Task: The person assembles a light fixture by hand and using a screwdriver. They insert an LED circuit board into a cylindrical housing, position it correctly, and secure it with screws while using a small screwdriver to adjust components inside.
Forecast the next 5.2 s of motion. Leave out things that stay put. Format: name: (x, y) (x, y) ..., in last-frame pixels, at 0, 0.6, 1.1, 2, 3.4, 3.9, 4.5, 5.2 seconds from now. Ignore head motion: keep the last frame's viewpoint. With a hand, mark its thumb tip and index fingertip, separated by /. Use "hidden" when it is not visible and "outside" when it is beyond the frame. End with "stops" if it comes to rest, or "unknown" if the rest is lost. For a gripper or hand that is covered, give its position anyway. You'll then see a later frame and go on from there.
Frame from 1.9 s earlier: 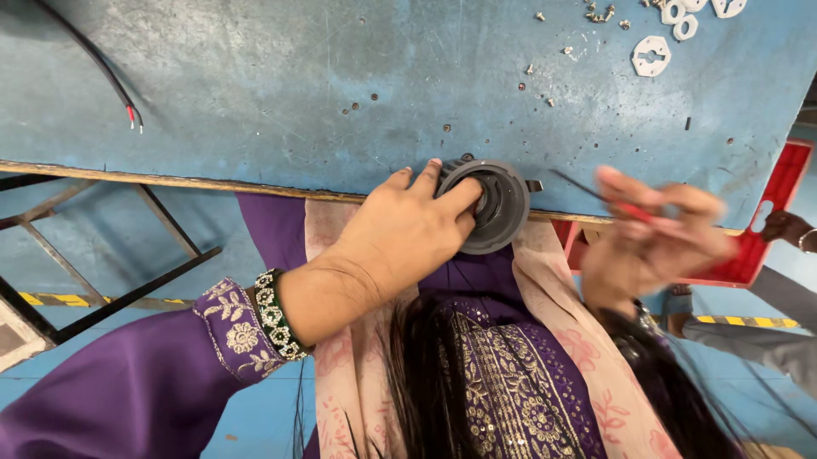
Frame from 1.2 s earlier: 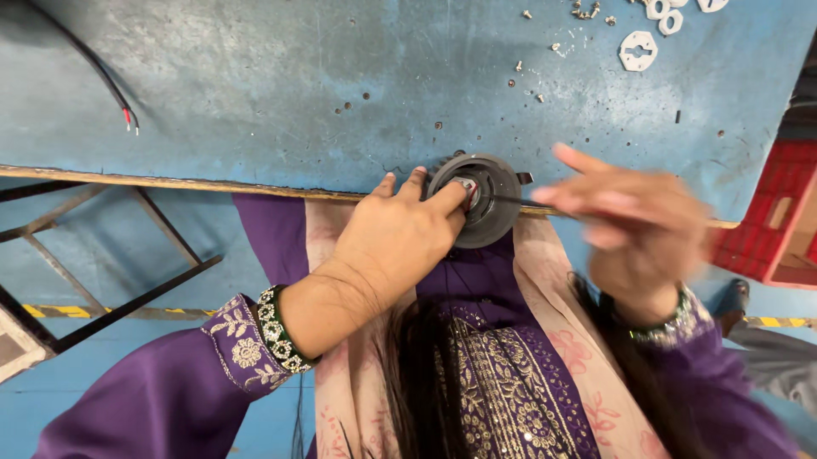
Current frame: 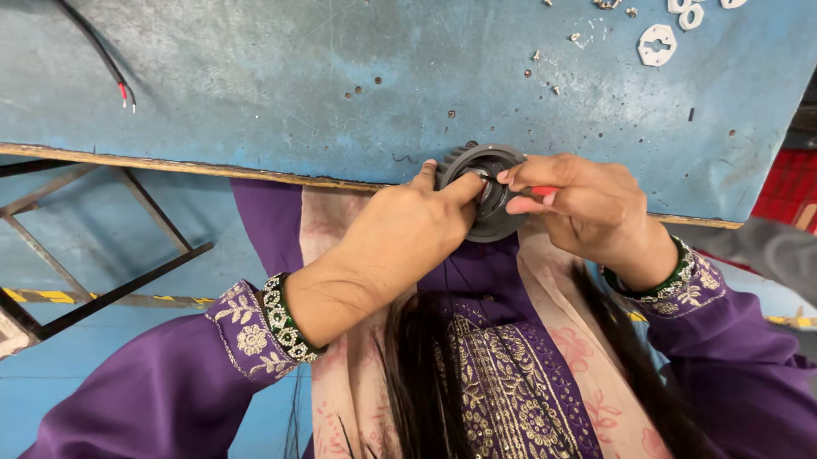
small red-handled screwdriver: (531, 191) (559, 204) (534, 192) (542, 188) (527, 198) (529, 189) (557, 203) (535, 183)
left hand: (444, 215)/(449, 203) (443, 218)/(457, 200) (449, 218)/(477, 189) (446, 223)/(471, 200) (444, 217)/(479, 206) (447, 220)/(465, 204) (445, 217)/(449, 210) (450, 217)/(452, 213)
right hand: (507, 196)/(544, 195) (542, 211)/(582, 207) (519, 195)/(563, 197) (527, 197)/(562, 182) (507, 206)/(546, 212) (513, 196)/(546, 189) (529, 205)/(571, 209) (515, 190)/(544, 195)

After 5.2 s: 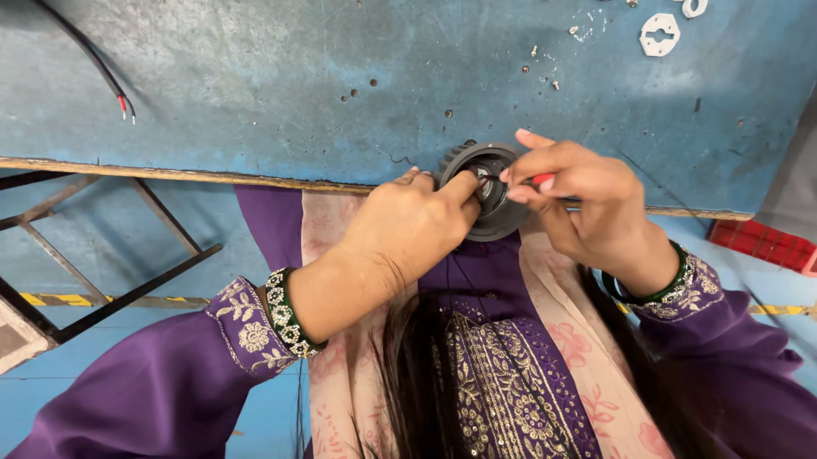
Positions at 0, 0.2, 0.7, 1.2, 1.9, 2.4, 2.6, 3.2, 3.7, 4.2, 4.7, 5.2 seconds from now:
small red-handled screwdriver: (534, 180) (524, 186) (525, 185) (546, 183) (645, 120) (614, 96) (616, 90) stops
small silver screw: hidden hidden hidden hidden hidden hidden hidden outside (799, 54) outside (797, 45) (801, 69)
left hand: (452, 216)/(454, 211) (452, 216)/(452, 215) (452, 215)/(455, 212) (451, 218)/(457, 209) (446, 213)/(457, 201) (443, 214)/(456, 202) (441, 214)/(455, 200) (441, 216)/(456, 207) (434, 210)/(449, 201) stops
right hand: (514, 187)/(543, 192) (508, 194)/(525, 198) (502, 194)/(538, 199) (525, 192)/(561, 193) (657, 112)/(716, 115) (613, 97)/(643, 89) (610, 46)/(618, 20) (611, 2)/outside (795, 72)/(809, 50) outside (791, 62)/(806, 51) (807, 77)/(788, 77)

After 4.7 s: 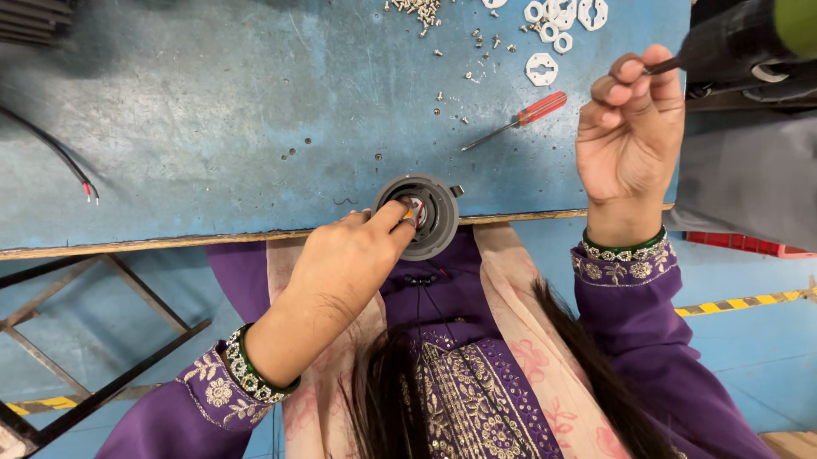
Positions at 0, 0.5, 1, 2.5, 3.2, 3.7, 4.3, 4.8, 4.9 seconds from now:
green electric screwdriver: (779, 32) (771, 52) (765, 52) (755, 34) (717, 19) (696, 30) stops
small silver screw: (645, 71) (645, 91) (664, 83) (658, 73) (576, 79) hidden hidden hidden hidden
small silver screw: hidden hidden hidden hidden hidden hidden (465, 131) (478, 130) (491, 133)
right hand: (645, 85)/(652, 75) (650, 96)/(638, 98) (671, 91)/(667, 89) (659, 82)/(674, 61) (638, 86)/(615, 54) outside (477, 144)/(472, 134) (487, 137)/(485, 128) (494, 139)/(495, 134)

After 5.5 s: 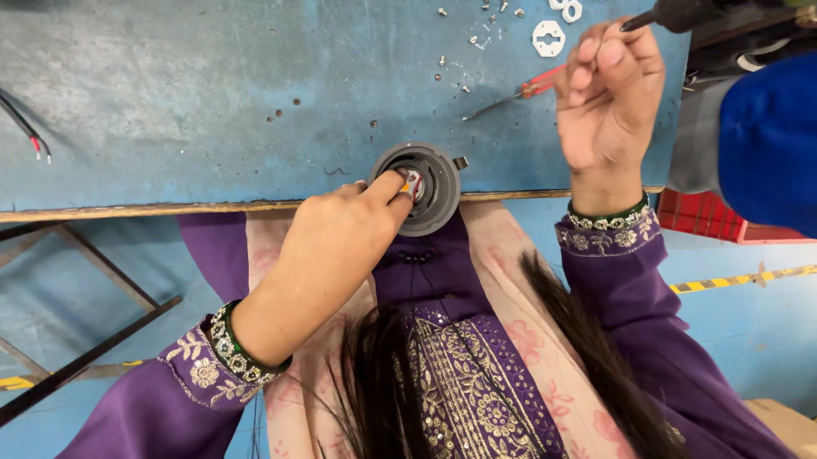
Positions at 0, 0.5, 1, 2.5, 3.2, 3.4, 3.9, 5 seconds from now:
green electric screwdriver: (709, 8) (785, 3) (773, 14) (753, 23) (786, 71) (788, 78) (726, 1) (755, 29)
small silver screw: (617, 32) (680, 39) (660, 50) (587, 72) (661, 104) (672, 109) (608, 71) (605, 74)
right hand: (602, 55)/(604, 54) (673, 45)/(675, 39) (661, 56)/(661, 51) (581, 82)/(598, 58) (654, 101)/(658, 96) (668, 108)/(682, 93) (614, 69)/(657, 0) (609, 70)/(614, 57)

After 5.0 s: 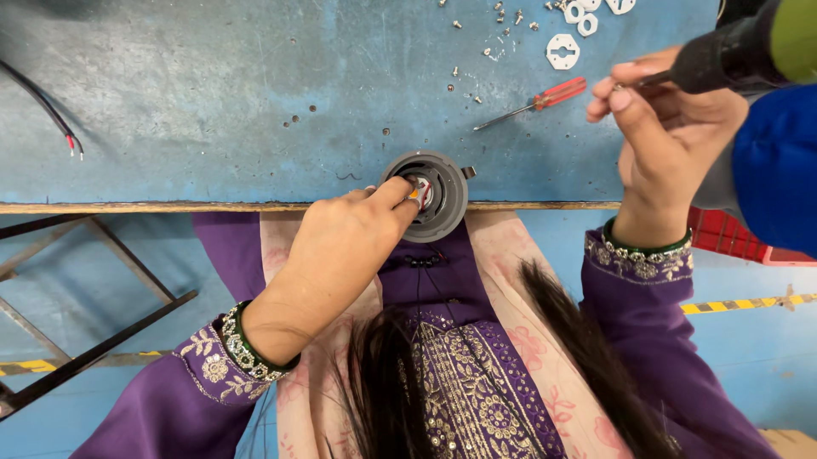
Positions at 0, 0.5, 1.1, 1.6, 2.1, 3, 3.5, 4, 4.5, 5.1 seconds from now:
green electric screwdriver: (772, 45) (801, 74) (786, 92) (768, 85) (780, 66) (780, 22) outside (804, 35) (632, 246) (625, 198)
small silver screw: (618, 87) (704, 97) (673, 114) (619, 122) (645, 102) (657, 60) hidden hidden hidden hidden
left hand: (383, 222)/(403, 206) (382, 222)/(400, 211) (380, 223)/(400, 210) (382, 223)/(401, 209) (383, 222)/(402, 209) (382, 224)/(403, 208) (380, 231)/(395, 219) (406, 218)/(412, 211) stops
right hand: (622, 83)/(627, 69) (696, 96)/(703, 90) (667, 113)/(676, 104) (618, 123)/(629, 104) (636, 103)/(654, 85) (661, 72)/(676, 41) outside outside (778, 335)/(703, 236) (785, 296)/(610, 159)

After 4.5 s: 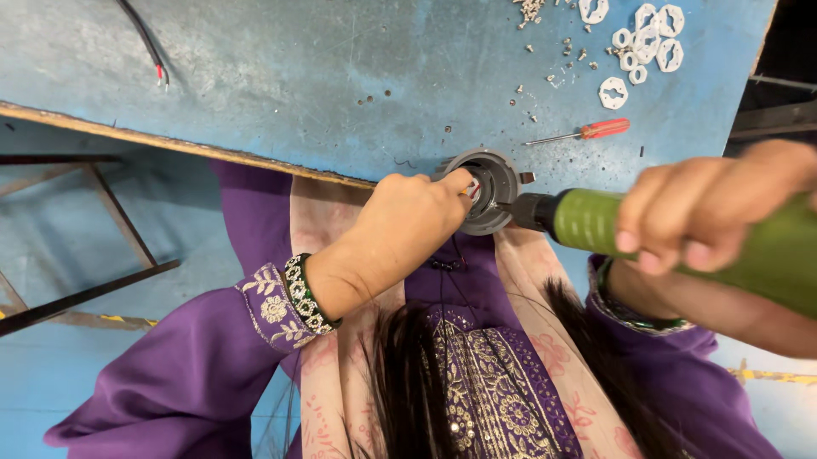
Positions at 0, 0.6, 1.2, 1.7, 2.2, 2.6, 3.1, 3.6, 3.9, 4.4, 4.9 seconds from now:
green electric screwdriver: (689, 236) (666, 207) (655, 209) (650, 188) (647, 193) (641, 197) (639, 193) (632, 189) (738, 163) (713, 163) (731, 115)
left hand: (446, 207)/(448, 207) (446, 205)/(443, 206) (447, 202)/(450, 184) (449, 203)/(450, 186) (447, 206)/(446, 202) (450, 206)/(449, 200) (452, 204)/(450, 197) (453, 198)/(454, 187) (450, 206)/(454, 203) (463, 250)/(445, 191) (450, 237)/(450, 211)
right hand: (816, 305)/(769, 219) (801, 294)/(676, 164) (807, 295)/(671, 165) (788, 271)/(672, 129) (778, 275)/(655, 137) (734, 272)/(624, 151) (744, 273)/(614, 154) (752, 268)/(607, 167) outside/(797, 128) (769, 172)/(762, 115) (666, 188)/(698, 151)

